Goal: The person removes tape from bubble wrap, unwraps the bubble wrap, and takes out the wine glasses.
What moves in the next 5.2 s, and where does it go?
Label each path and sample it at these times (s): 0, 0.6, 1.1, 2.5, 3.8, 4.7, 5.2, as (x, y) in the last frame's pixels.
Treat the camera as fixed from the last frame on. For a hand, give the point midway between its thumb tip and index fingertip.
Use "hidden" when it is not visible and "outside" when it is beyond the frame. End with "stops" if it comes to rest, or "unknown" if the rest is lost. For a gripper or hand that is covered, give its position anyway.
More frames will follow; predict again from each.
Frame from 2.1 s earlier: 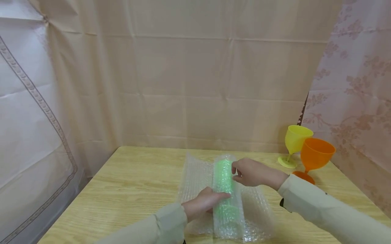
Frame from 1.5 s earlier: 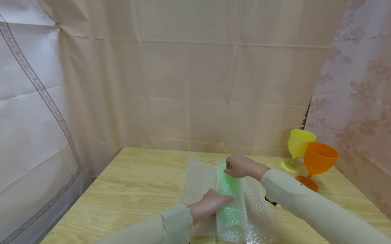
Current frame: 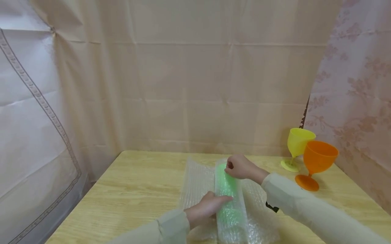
piece of clear tape: (227, 171) (227, 169) (230, 167) (265, 181) hidden (270, 185) (270, 185)
left hand: (224, 197) (225, 199) (224, 199) (220, 199) (219, 198) (216, 195) (223, 192)
right hand: (228, 171) (229, 170) (230, 169) (263, 181) (245, 217) (248, 234) (249, 233)

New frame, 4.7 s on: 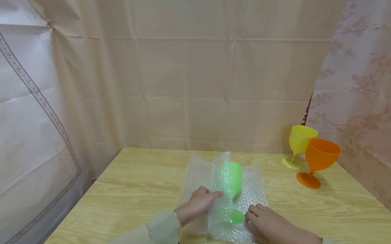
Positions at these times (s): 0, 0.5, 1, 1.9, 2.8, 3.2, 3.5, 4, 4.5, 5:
green plastic wine glass: (232, 188) (232, 187) (232, 187) (232, 187) (232, 187) (232, 187) (232, 187) (232, 187) (221, 188) (220, 188)
left hand: (217, 194) (224, 190) (247, 214) (206, 210) (193, 215) stops
right hand: (249, 232) (250, 231) (250, 229) (248, 230) (247, 230) (249, 228) (249, 217) (245, 188) (229, 169) (221, 164)

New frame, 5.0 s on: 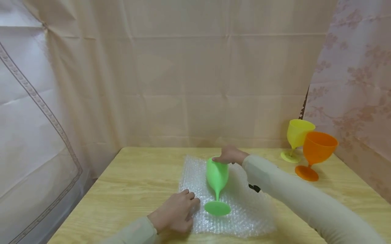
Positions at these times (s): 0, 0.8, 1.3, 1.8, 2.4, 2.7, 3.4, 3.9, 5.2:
green plastic wine glass: (218, 183) (217, 182) (218, 182) (219, 182) (220, 182) (220, 181) (221, 183) (224, 185) (232, 190)
right hand: (219, 160) (217, 162) (218, 162) (220, 161) (220, 162) (219, 162) (221, 163) (222, 163) (229, 167)

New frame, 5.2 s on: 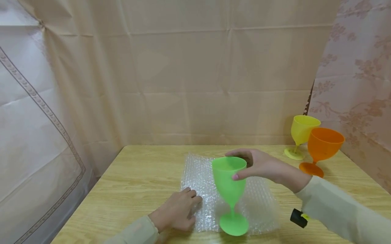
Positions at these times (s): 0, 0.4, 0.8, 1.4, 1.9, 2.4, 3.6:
green plastic wine glass: (231, 193) (242, 189) (254, 177) (276, 145) (282, 144) (280, 144) hidden
right hand: (230, 166) (243, 160) (256, 149) (279, 124) (287, 126) (285, 131) unknown

